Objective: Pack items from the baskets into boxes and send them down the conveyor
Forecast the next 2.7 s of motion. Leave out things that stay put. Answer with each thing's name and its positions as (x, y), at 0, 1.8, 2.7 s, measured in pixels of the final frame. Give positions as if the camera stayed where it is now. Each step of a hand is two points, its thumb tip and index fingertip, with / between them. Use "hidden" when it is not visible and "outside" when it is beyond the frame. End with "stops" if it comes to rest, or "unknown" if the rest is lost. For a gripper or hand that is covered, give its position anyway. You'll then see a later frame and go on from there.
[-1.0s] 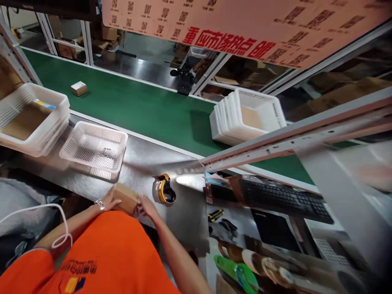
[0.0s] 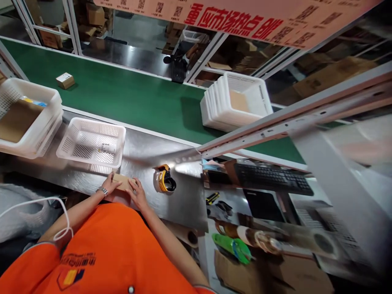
yellow tape dispenser: (164, 180) (129, 183) (137, 188)
left hand: (121, 182)/(115, 172) (116, 171)/(118, 179) (118, 176)/(116, 183)
right hand: (127, 189)/(127, 181) (136, 180)/(131, 182) (142, 196)/(137, 187)

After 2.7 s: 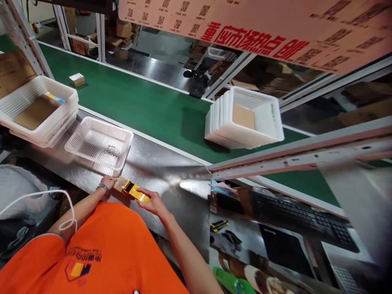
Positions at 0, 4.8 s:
yellow tape dispenser: (135, 192) (164, 183)
small cardboard box: (121, 189) (113, 176)
left hand: (118, 178)/(116, 184) (122, 241)/(120, 230)
right hand: (139, 201)/(136, 191) (125, 257)/(121, 248)

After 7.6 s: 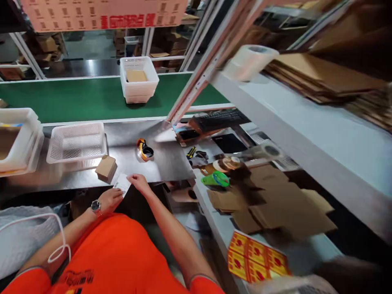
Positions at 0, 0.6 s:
white shipping label: (122, 185) (110, 166)
left hand: (120, 199)/(124, 199) (112, 182)/(114, 177)

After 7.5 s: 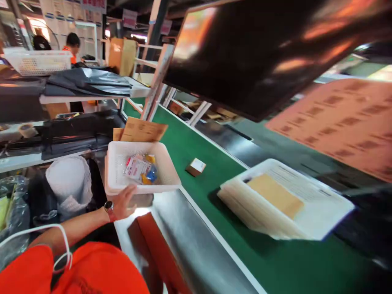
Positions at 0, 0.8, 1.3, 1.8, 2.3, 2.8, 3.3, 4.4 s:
oblong brown cardboard box: hidden (164, 257) (171, 268) (173, 274) (173, 276) (168, 264) (168, 263) (162, 262)
left hand: (134, 205)/(136, 187) (165, 232)/(154, 238) (173, 263)/(184, 245) (165, 264)/(180, 249) (167, 266)/(181, 246) (155, 274)/(163, 243) (161, 260)/(161, 226) (170, 240)/(171, 240)

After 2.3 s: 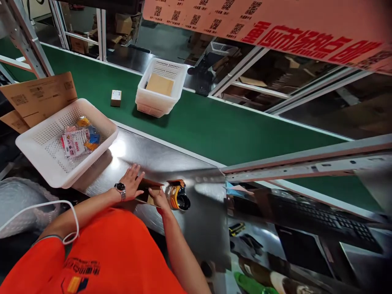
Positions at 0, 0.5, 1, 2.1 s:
oblong brown cardboard box: (148, 192) (142, 188) (142, 188) (139, 191)
left hand: (142, 191)/(143, 172) (139, 202)/(134, 179) (138, 191)/(126, 170) (135, 174)/(136, 172)
right hand: (147, 188)/(151, 183) (148, 187)/(151, 182) (160, 185)/(150, 185) unknown

